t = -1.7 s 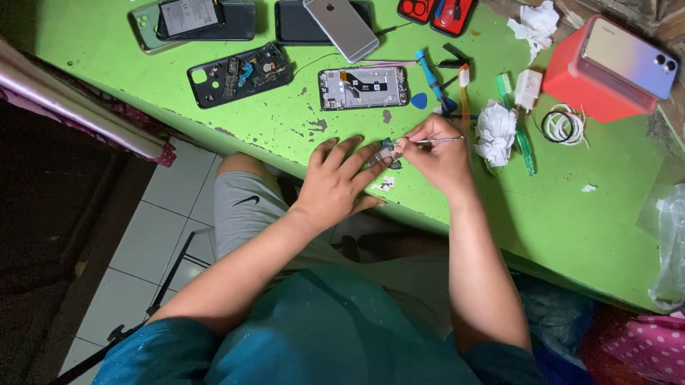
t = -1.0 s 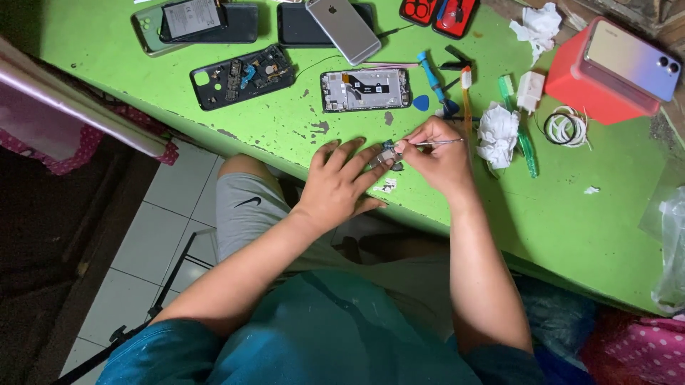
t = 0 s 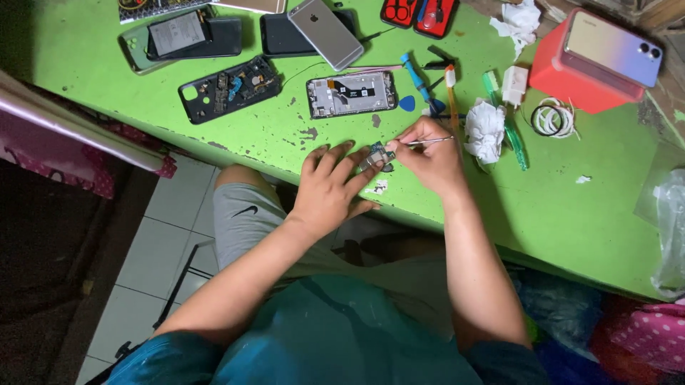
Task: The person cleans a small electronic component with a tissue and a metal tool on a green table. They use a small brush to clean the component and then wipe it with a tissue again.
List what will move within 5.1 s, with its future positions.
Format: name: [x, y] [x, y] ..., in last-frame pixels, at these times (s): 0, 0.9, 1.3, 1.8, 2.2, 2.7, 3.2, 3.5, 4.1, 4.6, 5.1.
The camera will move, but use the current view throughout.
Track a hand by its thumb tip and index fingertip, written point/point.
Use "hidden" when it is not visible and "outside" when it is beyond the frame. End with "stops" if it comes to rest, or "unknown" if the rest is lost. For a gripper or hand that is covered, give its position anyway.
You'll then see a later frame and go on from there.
thin metal tool: [424, 141] [424, 142] [423, 141] [423, 142] [424, 142] [425, 141] [426, 139] [426, 138] [431, 137] [447, 166] [423, 165]
left hand: [379, 205]/[381, 165] [376, 204]/[385, 164] [376, 203]/[384, 165] [377, 204]/[387, 164] [375, 203]/[385, 165] [375, 203]/[385, 164] [378, 202]/[385, 164] [377, 203]/[386, 164] [377, 204]/[385, 164] [405, 224]/[383, 159] [383, 233]/[378, 181]
right hand: [395, 145]/[405, 142] [397, 145]/[403, 143] [397, 146]/[404, 142] [396, 146]/[403, 143] [396, 145]/[404, 144] [397, 145]/[405, 143] [397, 143]/[406, 141] [397, 142]/[405, 139] [397, 142]/[408, 139] [426, 153]/[433, 153] [402, 157]/[411, 154]

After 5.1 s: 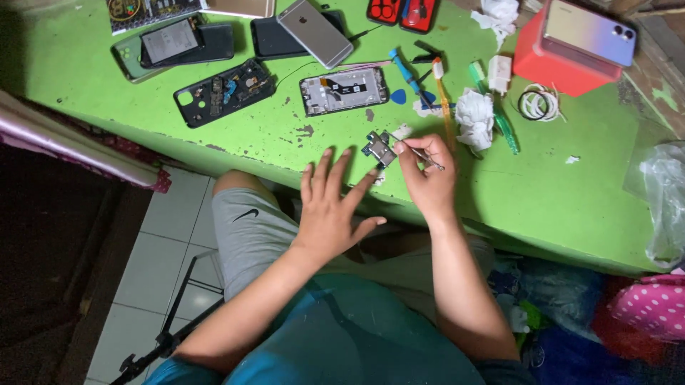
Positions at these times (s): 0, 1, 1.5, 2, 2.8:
thin metal tool: [418, 153] [406, 161] [404, 162] [402, 163] [410, 127]
left hand: [384, 222]/[376, 170] [395, 196]/[396, 171] [394, 193]/[394, 171] [390, 192]/[392, 174] [400, 201]/[401, 169]
right hand: [397, 147]/[406, 143] [385, 152]/[390, 153] [383, 152]/[388, 156] [379, 154]/[384, 157] [386, 140]/[391, 133]

